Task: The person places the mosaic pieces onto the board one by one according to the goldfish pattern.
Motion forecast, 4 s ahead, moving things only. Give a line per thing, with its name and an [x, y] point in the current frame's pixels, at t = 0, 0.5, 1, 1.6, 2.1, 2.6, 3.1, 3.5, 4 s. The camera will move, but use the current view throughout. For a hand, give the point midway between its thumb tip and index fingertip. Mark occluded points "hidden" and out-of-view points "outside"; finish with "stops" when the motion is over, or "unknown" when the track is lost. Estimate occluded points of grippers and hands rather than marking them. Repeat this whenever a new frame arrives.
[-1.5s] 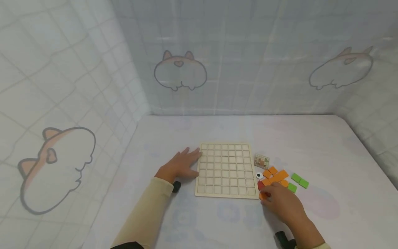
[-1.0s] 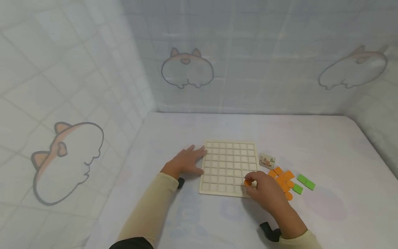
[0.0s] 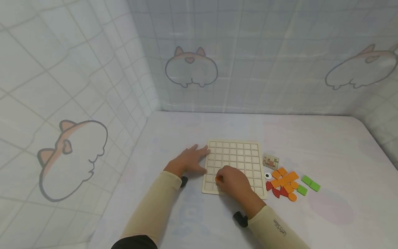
red quarter-circle piece: [276, 193] [276, 193] [276, 193] [276, 193] [275, 193] [277, 191] [248, 183] [228, 179] [225, 179]
right hand: [212, 183] [213, 185] [249, 184] [272, 198] [272, 200] [269, 194] [243, 187] [222, 183] [218, 183]

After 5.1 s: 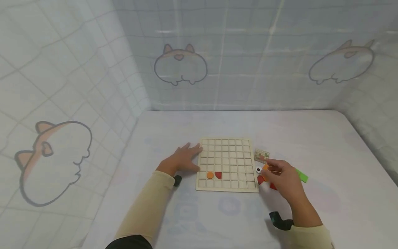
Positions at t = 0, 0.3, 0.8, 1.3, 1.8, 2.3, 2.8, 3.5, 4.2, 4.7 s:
orange square piece: hidden [280, 181] [280, 181] [282, 179] [283, 179] [271, 176] [240, 175] [227, 176] stops
right hand: [259, 166] [280, 172] [279, 181] [277, 180] [274, 183] [263, 178] [231, 177] [219, 181] [219, 180] [243, 171]

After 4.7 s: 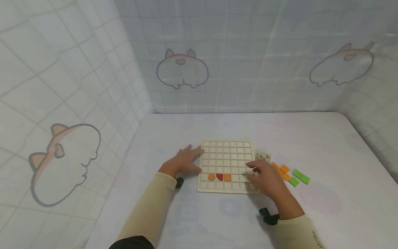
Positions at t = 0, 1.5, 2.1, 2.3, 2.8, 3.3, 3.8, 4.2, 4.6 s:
orange square piece: hidden [275, 176] [278, 178] [279, 179] [267, 173] [239, 176] stops
right hand: [242, 172] [271, 178] [271, 182] [272, 184] [259, 176] [232, 179] [229, 182] [230, 182] [241, 181]

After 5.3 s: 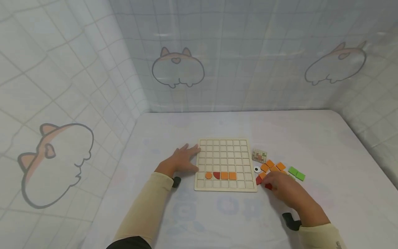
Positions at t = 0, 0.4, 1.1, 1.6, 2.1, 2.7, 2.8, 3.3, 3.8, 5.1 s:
red quarter-circle piece: [269, 186] [268, 187] [267, 189] [260, 184] [244, 176] [240, 176] stops
right hand: [262, 190] [261, 192] [260, 196] [253, 188] [237, 179] [232, 180] [232, 180] [236, 175] [261, 168] [263, 181]

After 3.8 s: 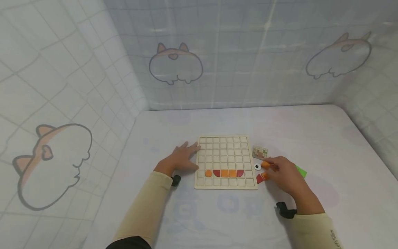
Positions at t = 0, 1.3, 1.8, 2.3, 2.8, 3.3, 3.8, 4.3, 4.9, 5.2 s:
orange square piece: [265, 176] [271, 174] [255, 168] [233, 166] stops
right hand: [261, 166] [264, 179] [247, 170] [227, 169] [226, 167] [224, 170] [240, 167] [235, 176] [252, 169] [271, 169]

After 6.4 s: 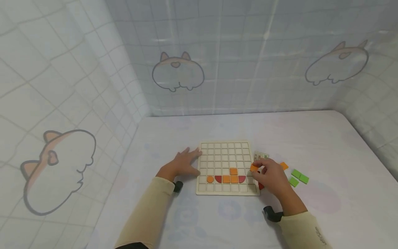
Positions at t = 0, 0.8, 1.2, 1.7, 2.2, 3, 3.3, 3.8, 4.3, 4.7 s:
orange square piece: [254, 168] [226, 171] stops
orange square piece: hidden [266, 170] [266, 170] [266, 170] [266, 170] [266, 170] [267, 170] [268, 170] [268, 170] [256, 167]
right hand: [249, 170] [221, 174] [220, 173] [220, 171] [241, 169] [265, 173] [263, 173] [264, 173] [264, 173] [251, 168]

